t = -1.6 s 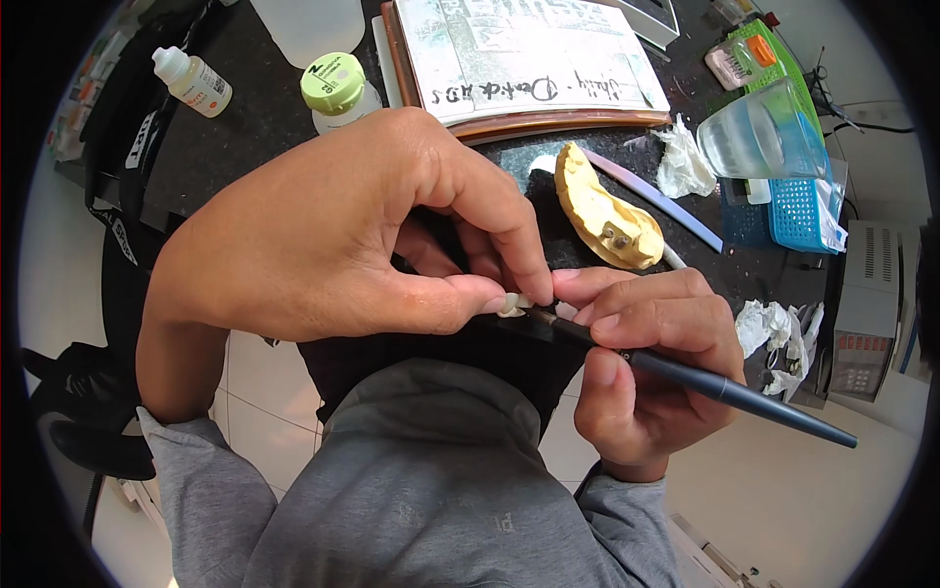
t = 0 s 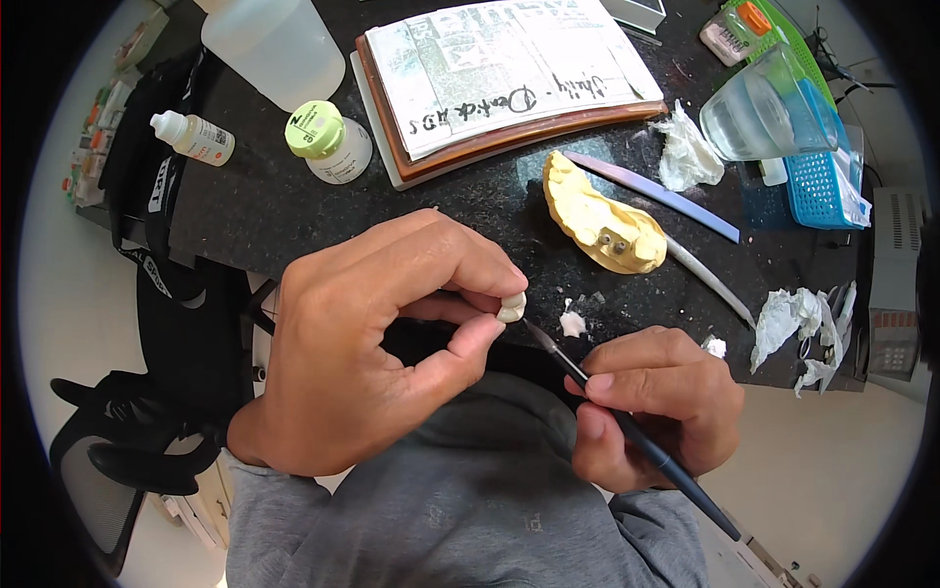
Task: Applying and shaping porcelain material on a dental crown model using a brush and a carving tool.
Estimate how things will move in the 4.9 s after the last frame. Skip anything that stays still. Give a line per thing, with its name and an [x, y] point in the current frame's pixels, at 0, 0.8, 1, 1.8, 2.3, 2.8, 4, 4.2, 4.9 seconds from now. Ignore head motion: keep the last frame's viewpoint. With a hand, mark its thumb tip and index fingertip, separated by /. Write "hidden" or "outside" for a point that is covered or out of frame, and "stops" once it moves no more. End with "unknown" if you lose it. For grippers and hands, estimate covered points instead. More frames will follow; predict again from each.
black-handled fine brush: [634, 431] [616, 424] [610, 419] [604, 417] [604, 418] [603, 416] [851, 353] [757, 204] [693, 183]
silver carving knife: [699, 270] [699, 270] [699, 270] [699, 270] [699, 270] [699, 270] [699, 270] [699, 270] [848, 351]
left hand: [475, 331]/[505, 289] [461, 320]/[518, 287] [460, 318]/[519, 288] [463, 319]/[522, 289] [464, 321]/[520, 289] [463, 318]/[520, 292] [473, 321]/[525, 290] [463, 317]/[508, 278] [489, 319]/[505, 282]
right hand: [565, 400]/[596, 376] [560, 411]/[604, 390] [556, 407]/[596, 389] [551, 404]/[582, 380] [549, 405]/[585, 379] [551, 408]/[581, 378] [782, 298]/[809, 259] [765, 255]/[772, 217] [783, 330]/[815, 320]

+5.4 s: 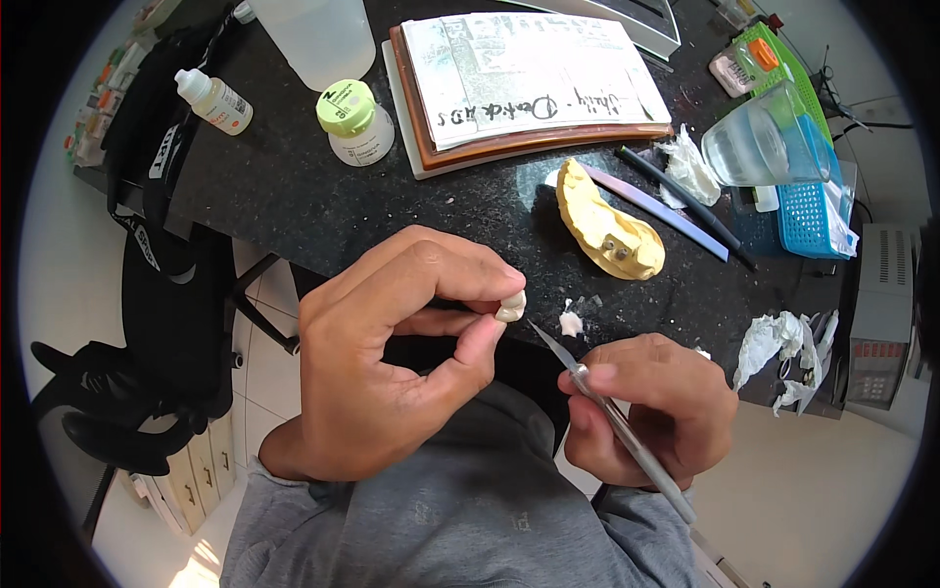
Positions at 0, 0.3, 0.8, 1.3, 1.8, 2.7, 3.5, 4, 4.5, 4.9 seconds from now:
silver carving knife: [613, 417] [607, 407] [602, 409] [602, 408] [611, 417] [651, 398] [634, 396] [632, 397] [637, 398] [664, 393]
left hand: [486, 322]/[506, 280] [487, 328]/[509, 286] [477, 332]/[507, 290] [478, 332]/[508, 290] [475, 331]/[505, 288] [474, 310]/[529, 288] [475, 313]/[532, 298] [474, 313]/[532, 298] [476, 314]/[537, 296] [472, 319]/[528, 286]
right hand: [554, 403]/[582, 367] [554, 393]/[591, 370] [549, 396]/[579, 368] [545, 398]/[575, 371] [548, 404]/[581, 378] [583, 379]/[617, 351] [564, 378]/[594, 352] [565, 376]/[590, 353] [569, 376]/[596, 355] [597, 384]/[648, 369]

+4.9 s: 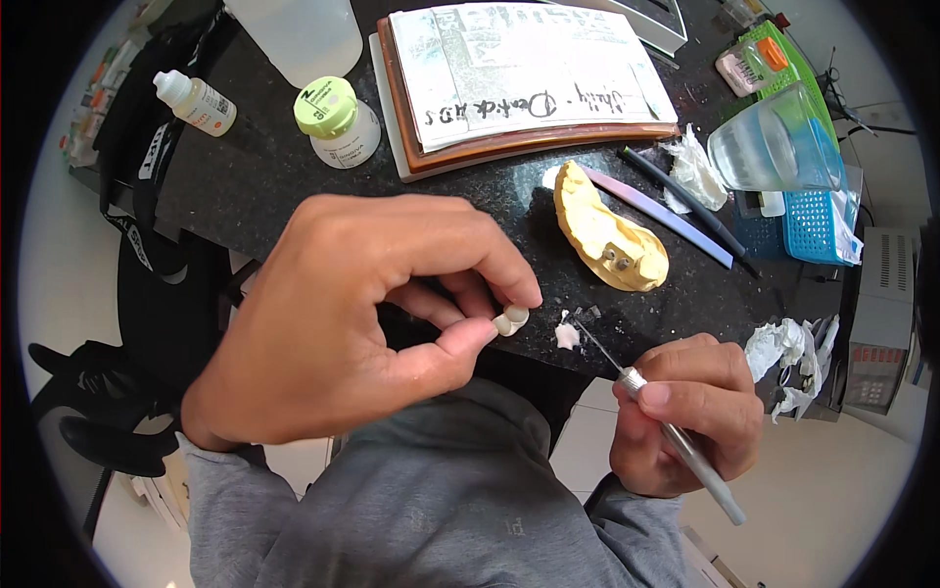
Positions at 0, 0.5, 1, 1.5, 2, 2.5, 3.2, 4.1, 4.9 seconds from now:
small ivory dental crown: [511, 319] [485, 319] [488, 338] [487, 334] [485, 333] [484, 333] [481, 334] [471, 333] [474, 334]
silver carving knife: [665, 422] [596, 441] [592, 444] [590, 439] [587, 436] [587, 434] [586, 436] stops
left hand: [464, 331]/[524, 298] [452, 337]/[474, 300] [463, 352]/[476, 317] [460, 349]/[475, 316] unknown
right hand: [595, 399]/[649, 390] [535, 425]/[581, 405] [544, 434]/[573, 413] [534, 424]/[568, 405] [532, 424]/[566, 398] [532, 420]/[568, 393] [535, 426]/[569, 401] [529, 439]/[557, 403] [534, 439]/[567, 402]

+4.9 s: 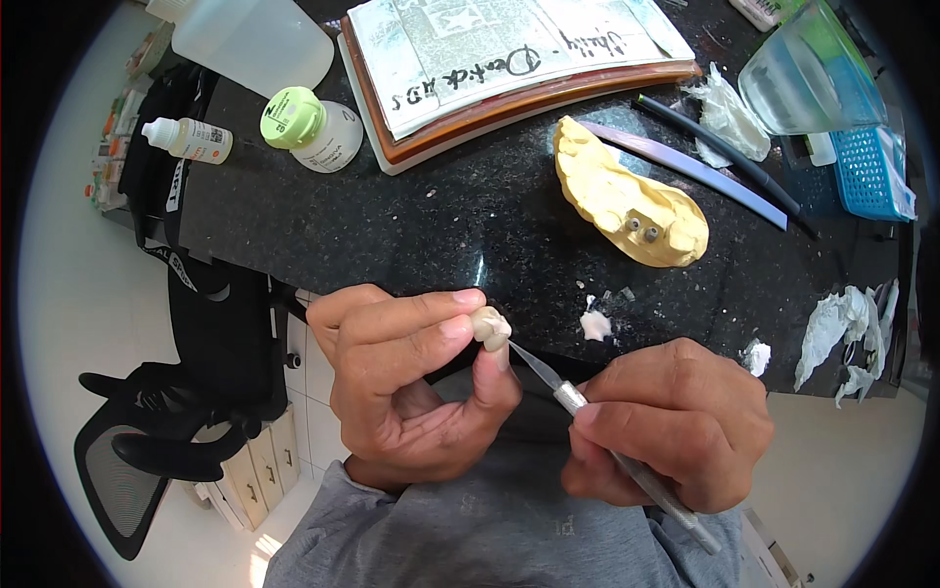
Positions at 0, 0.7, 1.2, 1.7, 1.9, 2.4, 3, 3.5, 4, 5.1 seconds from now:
small ivory dental crown: [491, 328] [489, 328] [489, 328] [488, 328] [489, 328] [490, 342] [533, 375] [538, 376] [554, 383] [516, 339]
silver carving knife: [614, 448] [612, 449] [614, 449] [617, 451] [615, 459] [725, 412] [684, 404] [694, 409] [701, 402] [665, 445]
left hand: [502, 333]/[471, 329] [499, 334]/[467, 330] [500, 333]/[468, 328] [499, 337]/[464, 329] [501, 335]/[464, 329] [503, 347]/[455, 343] [571, 382]/[496, 383] [567, 376]/[488, 387] [559, 406]/[487, 385] [496, 354]/[503, 310]
right hand: [560, 441]/[590, 403] [549, 427]/[588, 413] [550, 427]/[591, 412] [557, 430]/[595, 420] [556, 440]/[605, 427] [586, 446]/[636, 432] [528, 421]/[624, 383] [539, 421]/[620, 379] [565, 408]/[644, 394] [578, 411]/[607, 392]

